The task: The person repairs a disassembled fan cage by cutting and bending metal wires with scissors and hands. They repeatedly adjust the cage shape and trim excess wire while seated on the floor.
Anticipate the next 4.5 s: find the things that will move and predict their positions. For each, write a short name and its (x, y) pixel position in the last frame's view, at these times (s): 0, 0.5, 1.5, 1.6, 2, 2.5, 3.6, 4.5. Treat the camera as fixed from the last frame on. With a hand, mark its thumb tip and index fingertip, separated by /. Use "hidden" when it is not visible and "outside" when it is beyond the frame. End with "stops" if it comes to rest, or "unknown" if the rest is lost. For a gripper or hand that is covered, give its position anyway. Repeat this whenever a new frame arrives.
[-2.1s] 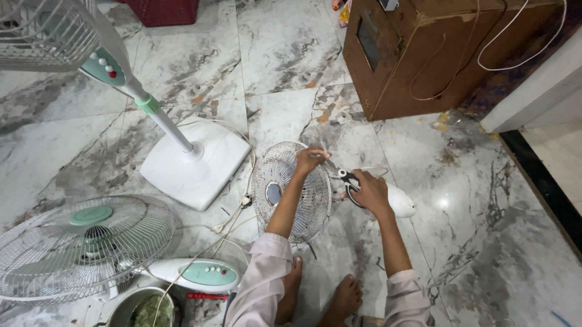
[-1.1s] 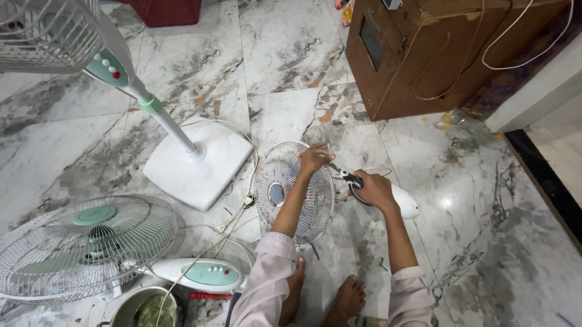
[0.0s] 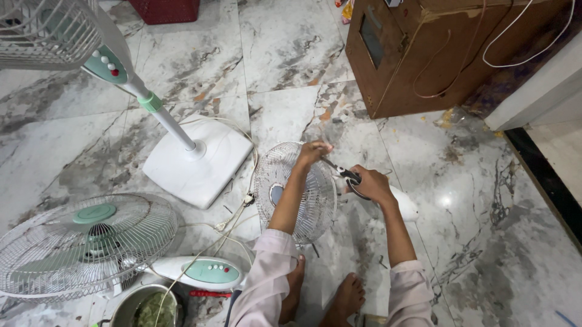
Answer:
small white fan with wire cage: (310, 192) (309, 191) (311, 197) (311, 198) (314, 191) (316, 185) (316, 166) (317, 165)
black-handled scissors: (343, 172) (336, 174) (348, 179) (350, 177) (360, 175) (368, 180) (371, 173) (365, 199)
left hand: (333, 147)/(332, 147) (309, 134)/(309, 138) (252, 189)/(257, 193) (251, 193)/(264, 193) (257, 178)/(266, 187) (264, 164)/(257, 171) (274, 166)/(250, 152) (287, 170)/(259, 154)
right hand: (345, 187)/(351, 174) (328, 189)/(342, 176) (342, 184)/(344, 175) (344, 179)/(343, 174) (351, 179)/(356, 171) (367, 178)/(363, 175) (364, 175)/(356, 166) (364, 189)/(364, 185)

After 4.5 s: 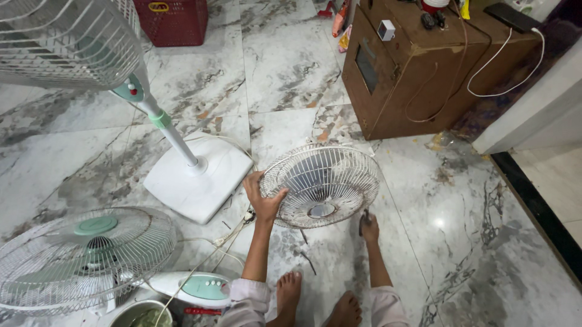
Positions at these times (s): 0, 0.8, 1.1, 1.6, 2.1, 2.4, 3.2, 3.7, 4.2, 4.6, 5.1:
small white fan with wire cage: (320, 184) (320, 185) (317, 197) (318, 200) (321, 202) (321, 206) (325, 211) (319, 210) stops
black-handled scissors: (365, 218) (363, 234) stops
left hand: (291, 189)/(264, 173) (279, 188)/(260, 179) (269, 198)/(258, 194) (268, 199)/(264, 197) (267, 203)/(270, 199) (269, 208)/(273, 204) (269, 218)/(280, 219) (265, 214)/(274, 207) (262, 214)/(272, 206) (260, 217)/(273, 209) (298, 190)/(290, 173)
right hand: (362, 209)/(362, 205) (368, 176)/(375, 164) (336, 180)/(352, 167) (334, 183)/(354, 171) (359, 179)/(359, 174) (360, 181)/(360, 178) (361, 182)/(360, 178) (366, 179)/(362, 175) (365, 190)/(355, 190) (365, 189)/(354, 190) (335, 176)/(338, 167)

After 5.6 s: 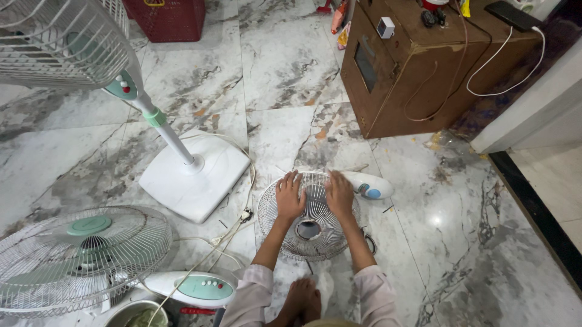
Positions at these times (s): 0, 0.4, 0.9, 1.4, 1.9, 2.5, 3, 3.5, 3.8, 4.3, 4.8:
left hand: (304, 190)/(300, 174) (306, 192)/(302, 177) (315, 205)/(303, 176) (316, 204)/(305, 171) (316, 204)/(305, 171) (315, 204)/(304, 171) (314, 193)/(303, 172) (321, 173)/(321, 168) (317, 175)/(319, 165) (342, 205)/(341, 201) (339, 209)/(341, 201)
right hand: (327, 183)/(331, 170) (319, 204)/(328, 177) (323, 204)/(331, 176) (311, 230)/(311, 224) (313, 231)/(312, 217) (306, 233)/(307, 226) (340, 187)/(344, 177) (354, 187)/(354, 183) (344, 194)/(343, 188) (348, 204)/(348, 200) (350, 205)/(347, 203)

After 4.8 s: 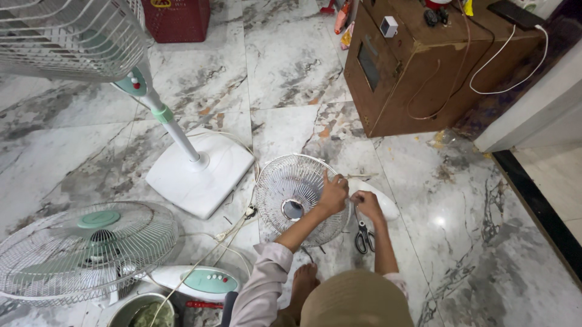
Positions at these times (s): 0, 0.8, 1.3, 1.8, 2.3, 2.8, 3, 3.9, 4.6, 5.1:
small white fan with wire cage: (309, 198) (308, 197) (313, 199) (313, 204) (313, 204) (311, 203) (310, 202) (307, 205) (313, 207) (318, 206)
left hand: (342, 201)/(344, 194) (315, 165)/(316, 155) (316, 168)/(313, 158) (327, 164)/(324, 163) (321, 161)/(316, 158) (309, 155)/(309, 154) (282, 153)/(282, 150) (277, 164)/(277, 164) (270, 182)/(273, 181) (278, 175)/(278, 173)
right hand: (353, 198)/(350, 196) (320, 159)/(324, 159) (323, 157)/(324, 157) (328, 165)/(330, 164) (324, 166)/(325, 163) (323, 166)/(327, 166) (323, 163)/(325, 162) (284, 165)/(285, 164) (310, 166)/(311, 165) (294, 167)/(292, 160)

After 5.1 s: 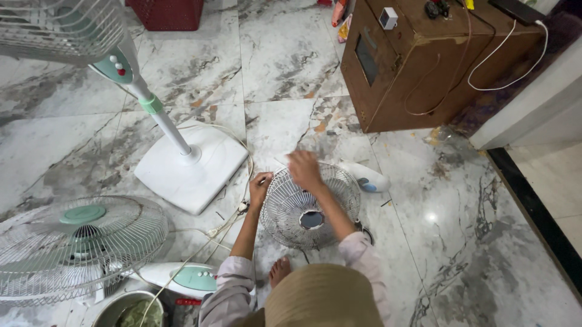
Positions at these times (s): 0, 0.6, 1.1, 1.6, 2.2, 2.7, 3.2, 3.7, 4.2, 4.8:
small white fan with wire cage: (314, 203) (315, 202) (321, 200) (322, 201) (319, 198) (302, 191) (297, 188) (303, 189) (306, 189) (308, 189)
left hand: (273, 172)/(274, 170) (269, 173)/(269, 175) (270, 187)/(274, 182) (272, 195)/(273, 190) (268, 190)/(270, 194) (251, 181)/(252, 181) (242, 181)/(243, 182) (251, 190)/(253, 190) (258, 196)/(259, 194) (259, 198)/(260, 192)
right hand: (290, 163)/(288, 156) (274, 173)/(276, 170) (292, 163)/(293, 160) (291, 159)/(293, 157) (366, 172)/(360, 171) (351, 171)/(347, 165) (340, 167)/(341, 158) (349, 166)/(347, 163) (352, 163)/(350, 167) (357, 161)/(356, 162)

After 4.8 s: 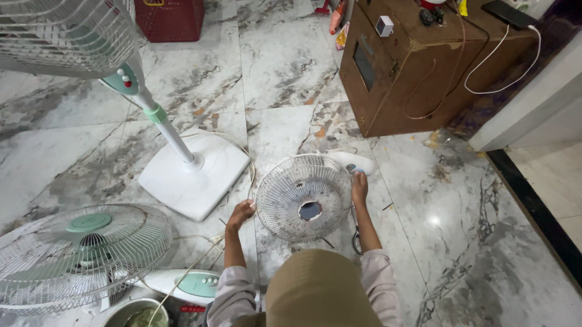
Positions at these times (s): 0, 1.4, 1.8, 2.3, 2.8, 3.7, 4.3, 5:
small white fan with wire cage: (308, 193) (304, 194) (304, 195) (296, 191) (299, 190) (294, 188) (284, 186) (284, 188)
left hand: (260, 203)/(261, 198) (252, 178)/(254, 175) (246, 182)/(250, 182) (243, 206)/(240, 206) (244, 209)/(245, 207) (334, 178)/(334, 161) (320, 166)/(323, 163) (319, 166)/(321, 163)
right hand: (357, 166)/(355, 167) (348, 190)/(342, 188) (345, 196)/(342, 197) (334, 170)/(337, 174) (351, 167)/(342, 168) (344, 172)/(340, 173) (343, 194)/(346, 196) (348, 233)/(349, 227)

